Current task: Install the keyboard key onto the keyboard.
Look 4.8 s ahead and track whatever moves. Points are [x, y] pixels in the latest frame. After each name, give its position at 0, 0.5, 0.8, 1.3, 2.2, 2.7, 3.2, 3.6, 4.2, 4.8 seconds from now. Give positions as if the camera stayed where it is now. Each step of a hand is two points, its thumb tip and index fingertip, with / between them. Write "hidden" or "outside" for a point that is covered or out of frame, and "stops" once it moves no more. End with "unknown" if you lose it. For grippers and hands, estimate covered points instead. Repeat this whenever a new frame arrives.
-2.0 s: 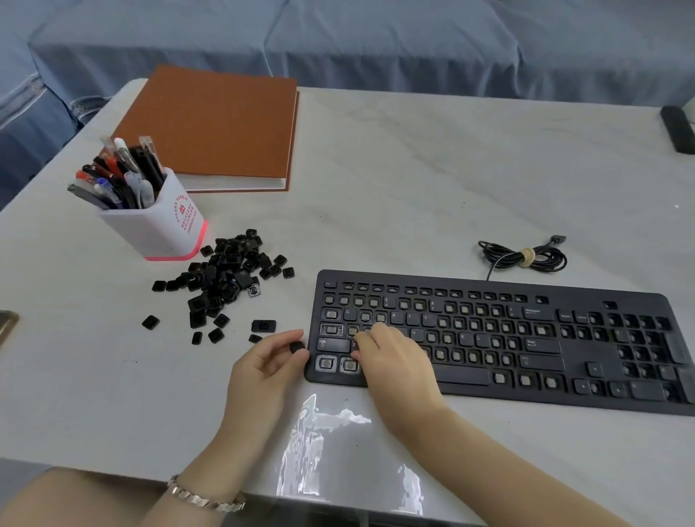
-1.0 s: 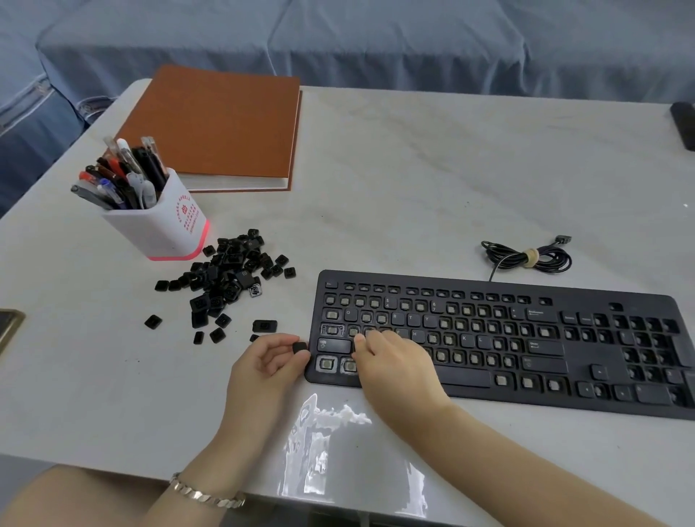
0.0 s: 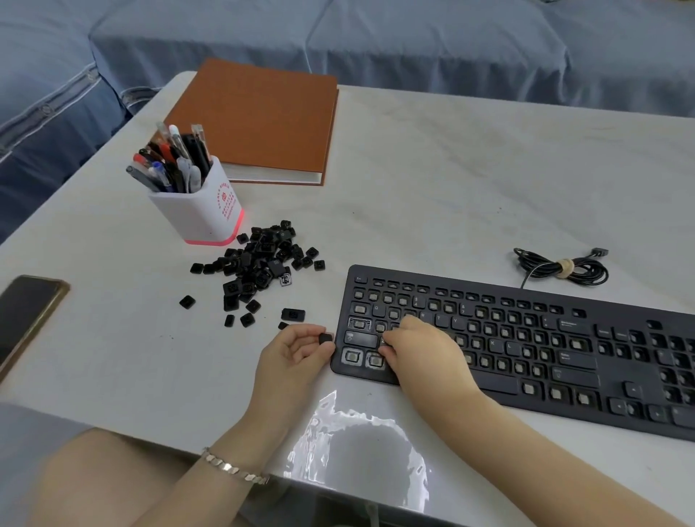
black square keycap: [326, 338] [328, 329] [349, 292] [356, 290] stops
black square keycap: hidden hidden hidden hidden hidden hidden [483, 319] [489, 318] [482, 320] [498, 322]
left hand: [332, 344]/[327, 331] [331, 331]/[335, 317] [355, 294]/[360, 281] [358, 296]/[366, 281] [361, 294]/[365, 283] [360, 293]/[363, 284] [340, 284]/[349, 279] [365, 324]/[355, 283] stops
right hand: [390, 341]/[386, 340] [399, 342]/[384, 337] [459, 297]/[471, 267] [459, 297]/[471, 265] [459, 297]/[471, 265] [460, 300]/[468, 270] [483, 313]/[472, 293] [490, 317]/[473, 304] [489, 318]/[472, 310] [516, 330]/[479, 310]

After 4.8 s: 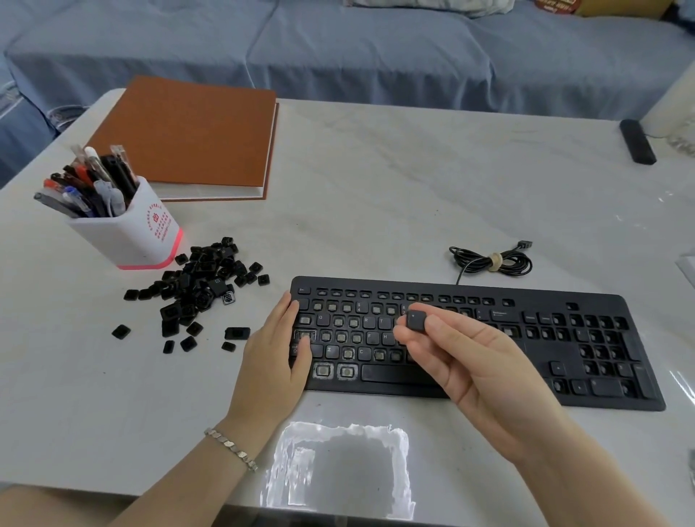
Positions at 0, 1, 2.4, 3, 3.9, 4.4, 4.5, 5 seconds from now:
black square keycap: [416, 321] [592, 337] [606, 321] [608, 323] hidden hidden hidden [605, 322]
black square keycap: hidden hidden hidden hidden [600, 306] [599, 316] [594, 320] [579, 340]
left hand: [309, 335]/[299, 296] [459, 332]/[442, 308] [465, 329]/[451, 301] stops
right hand: [430, 326]/[401, 310] [591, 346]/[592, 338] [605, 322]/[599, 315] [617, 337]/[609, 307] [607, 299]/[575, 280] [598, 320]/[578, 294] [594, 325]/[575, 303] [580, 343]/[576, 323]

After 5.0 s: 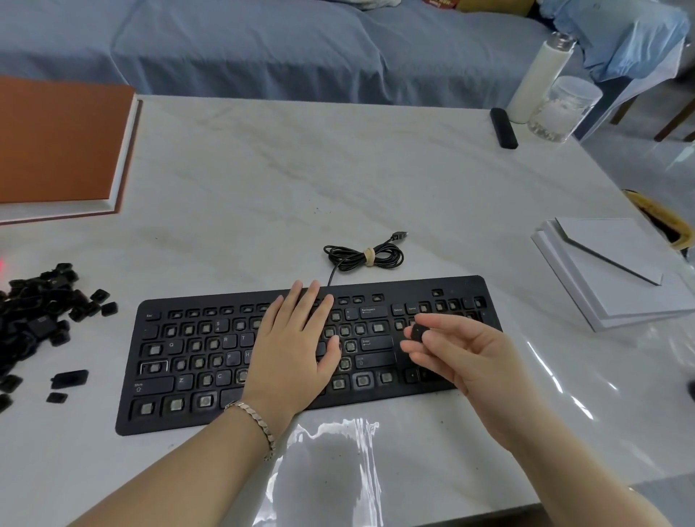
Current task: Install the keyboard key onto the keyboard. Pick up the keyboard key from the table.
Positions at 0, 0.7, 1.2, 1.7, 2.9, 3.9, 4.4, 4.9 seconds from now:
black square keycap: [419, 332] [493, 298] [482, 298] [483, 300] hidden hidden hidden hidden
wide black Caps Lock keycap: [69, 379] [69, 379] [69, 379] [69, 379] [69, 379] [69, 379] [55, 388] [36, 374]
small black function keycap: [57, 398] [57, 398] [57, 398] [57, 398] [57, 398] [47, 400] outside outside
left hand: [331, 334]/[324, 305] [330, 334]/[324, 306] [331, 334]/[325, 306] [331, 333]/[324, 305] [331, 334]/[324, 304] [60, 393]/[61, 379] outside outside
right hand: [422, 334]/[414, 316] [484, 300]/[485, 291] [475, 306]/[471, 290] [478, 306]/[473, 300] [476, 318]/[473, 309] [126, 375]/[123, 374] [51, 387]/[41, 378] [45, 371]/[2, 358]

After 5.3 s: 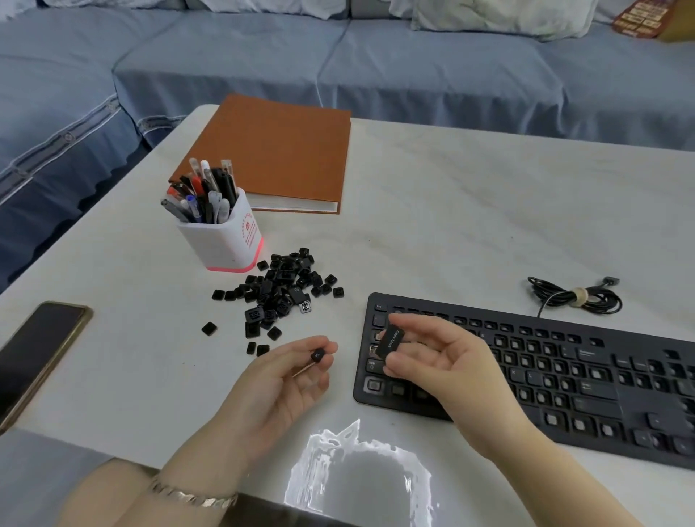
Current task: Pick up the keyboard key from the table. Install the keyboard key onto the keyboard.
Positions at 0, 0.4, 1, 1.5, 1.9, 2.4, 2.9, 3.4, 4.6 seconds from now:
wide black Caps Lock keycap: [390, 341] [414, 365] [389, 350] [379, 350] [386, 350] [380, 350] stops
small black function keycap: [318, 354] [325, 368] hidden hidden hidden hidden hidden hidden [409, 360]
left hand: [317, 355]/[333, 342] [326, 359]/[339, 357] [357, 349]/[364, 345] [369, 340]/[376, 358] [355, 336]/[361, 348] [366, 341]/[372, 360] [376, 339]/[370, 356] [339, 332]/[349, 325] [401, 370]/[401, 333]
right hand: [384, 363]/[387, 321] [414, 369]/[408, 350] [388, 357]/[391, 341] [383, 360]/[378, 346] [385, 352]/[383, 338] [381, 346]/[384, 356] [381, 344]/[377, 343] [398, 346]/[387, 343] [403, 367]/[398, 353]

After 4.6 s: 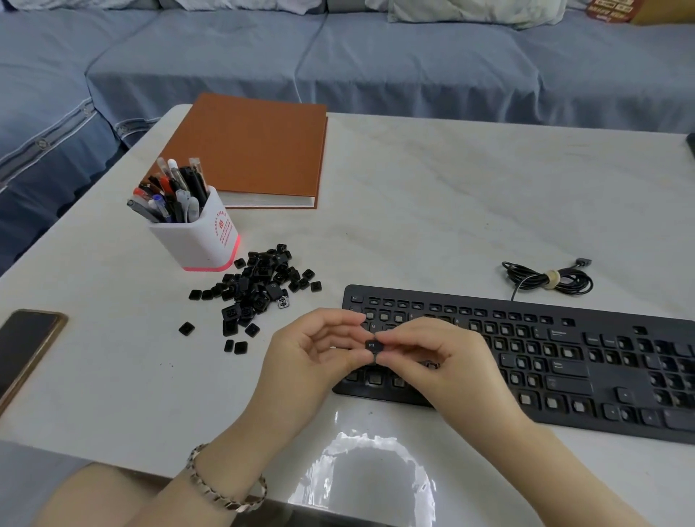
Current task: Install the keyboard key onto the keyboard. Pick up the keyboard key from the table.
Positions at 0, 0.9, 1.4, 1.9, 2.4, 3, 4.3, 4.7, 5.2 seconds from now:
small black function keycap: [374, 347] [548, 322] [521, 314] [529, 317] [528, 318] [512, 317] hidden hidden hidden
small black function keycap: [229, 346] [229, 346] [229, 346] [229, 346] [229, 346] [229, 346] [224, 348] [226, 339] [270, 349]
black square keycap: [241, 348] [241, 348] [241, 348] [241, 348] [241, 348] [241, 348] hidden hidden [270, 340]
black square keycap: [252, 330] [252, 330] [252, 330] [252, 330] [252, 330] [252, 330] [260, 331] [283, 337] hidden
left hand: [370, 358]/[367, 321] [445, 344]/[432, 315] [444, 341]/[434, 310] [444, 341]/[434, 310] [444, 342]/[435, 310] [443, 344]/[432, 315] [221, 351]/[222, 354] [228, 324]/[243, 322] [267, 313]/[291, 310]
right hand: [370, 355]/[361, 340] [547, 323]/[545, 318] [524, 313]/[521, 309] [532, 313]/[527, 310] [531, 319]/[527, 319] [521, 347]/[530, 336] [264, 337]/[262, 336] [279, 328]/[275, 322] [334, 304]/[327, 309]

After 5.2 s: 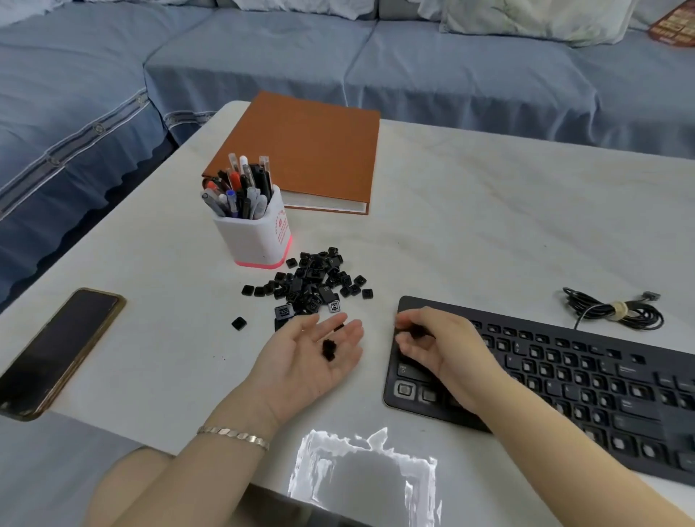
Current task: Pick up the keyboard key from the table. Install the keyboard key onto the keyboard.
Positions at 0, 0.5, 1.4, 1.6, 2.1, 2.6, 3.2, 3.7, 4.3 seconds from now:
small black function keycap: [329, 354] [404, 359] hidden hidden hidden hidden hidden [474, 350] [504, 355]
black square keycap: [329, 346] [414, 356] [518, 365] [512, 386] [535, 408] [553, 358] [527, 365] hidden hidden
left hand: [330, 318]/[351, 317] [367, 298]/[426, 319] [510, 355]/[521, 367] [513, 376]/[522, 389] [487, 393]/[512, 395] [457, 388]/[468, 365] [458, 371]/[466, 355] [463, 356]/[472, 339] [493, 364]/[516, 349]
right hand: [398, 316]/[391, 321] [405, 361]/[400, 346] [534, 376]/[518, 360] [513, 397]/[518, 374] [523, 419]/[523, 396] [547, 361]/[547, 346] [522, 365]/[519, 350] [529, 389]/[532, 369] [517, 369]/[527, 354]

